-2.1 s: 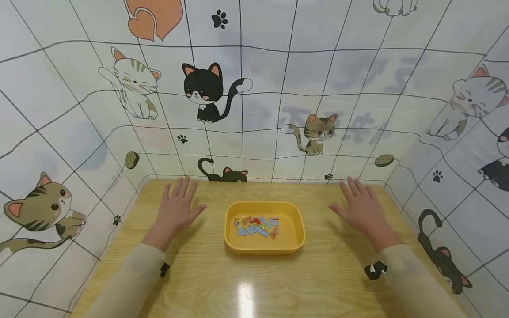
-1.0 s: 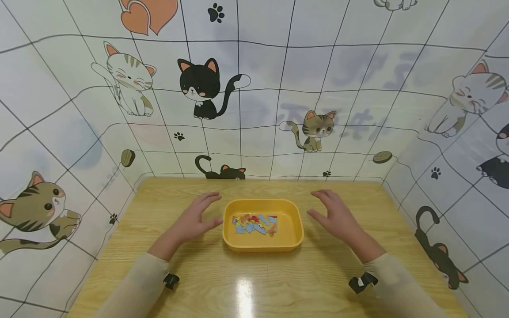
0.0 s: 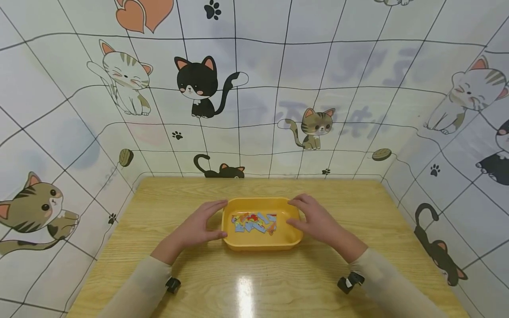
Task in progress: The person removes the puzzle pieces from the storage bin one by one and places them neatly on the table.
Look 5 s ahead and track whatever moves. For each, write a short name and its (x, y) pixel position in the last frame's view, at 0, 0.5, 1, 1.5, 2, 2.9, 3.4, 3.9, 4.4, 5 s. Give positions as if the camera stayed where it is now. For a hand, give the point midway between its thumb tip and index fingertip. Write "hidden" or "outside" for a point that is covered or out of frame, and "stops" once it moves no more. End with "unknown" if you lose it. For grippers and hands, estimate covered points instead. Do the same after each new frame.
orange puzzle piece: (271, 228) (271, 228) (271, 228) (271, 228) (271, 231) (271, 231) (270, 232) (271, 233) (270, 233) (279, 219)
right hand: (291, 212) (279, 225) (275, 228) (274, 229) (274, 235) (277, 233) (272, 237) (274, 237) (273, 236) (278, 220)

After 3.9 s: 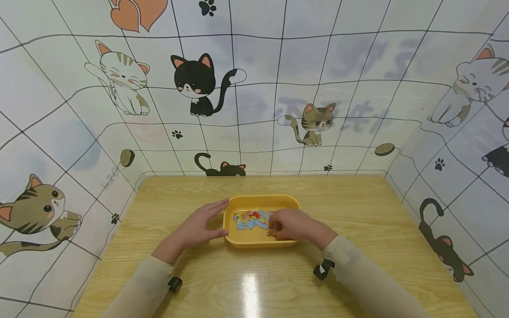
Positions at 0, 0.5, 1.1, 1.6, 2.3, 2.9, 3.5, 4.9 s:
orange puzzle piece: (272, 231) (272, 230) (280, 216) (301, 201) (314, 199) (310, 201) (308, 201) hidden
right hand: (276, 235) (275, 233) (279, 217) (297, 202) (316, 199) (313, 201) (312, 201) (284, 209)

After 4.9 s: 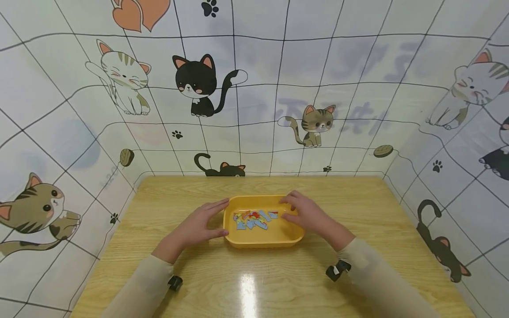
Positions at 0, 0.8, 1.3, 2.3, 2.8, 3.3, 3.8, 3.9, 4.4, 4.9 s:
blue and red puzzle piece: (273, 215) (273, 215) (271, 216) (272, 213) (277, 208) (287, 203) (305, 199) (309, 199) (318, 199) (318, 200)
right hand: (284, 210) (273, 214) (275, 217) (273, 215) (278, 210) (288, 205) (308, 200) (312, 200) (321, 200) (321, 201)

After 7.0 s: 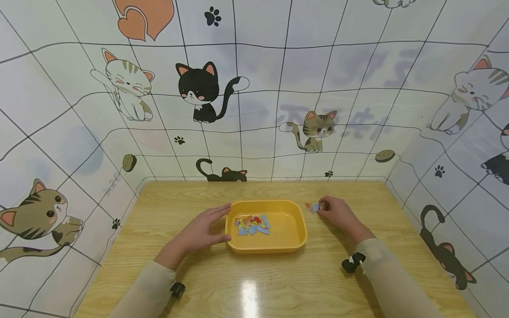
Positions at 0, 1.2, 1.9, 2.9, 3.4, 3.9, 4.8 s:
long light blue puzzle piece: (266, 221) (266, 221) (266, 221) (266, 221) (268, 223) (273, 222) (283, 214)
right hand: (322, 207) (295, 208) (273, 219) (268, 222) (271, 223) (276, 224) (285, 215)

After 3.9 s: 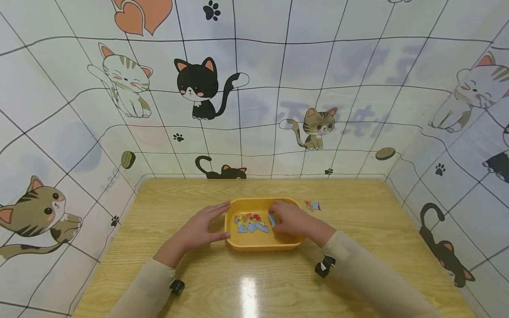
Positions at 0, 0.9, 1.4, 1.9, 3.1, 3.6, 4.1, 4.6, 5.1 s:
long light blue puzzle piece: (272, 220) (282, 212) (290, 208) (298, 206) (324, 205) stops
right hand: (275, 222) (285, 213) (292, 209) (301, 208) (328, 205) stops

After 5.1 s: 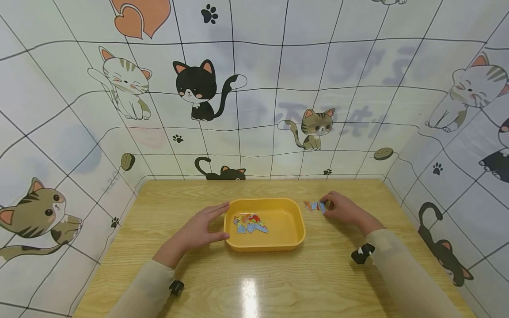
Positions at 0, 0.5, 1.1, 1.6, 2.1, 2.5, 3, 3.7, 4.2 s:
right hand: (325, 208) (326, 208) (324, 203) (304, 203) (284, 215) (274, 224) (267, 231) stops

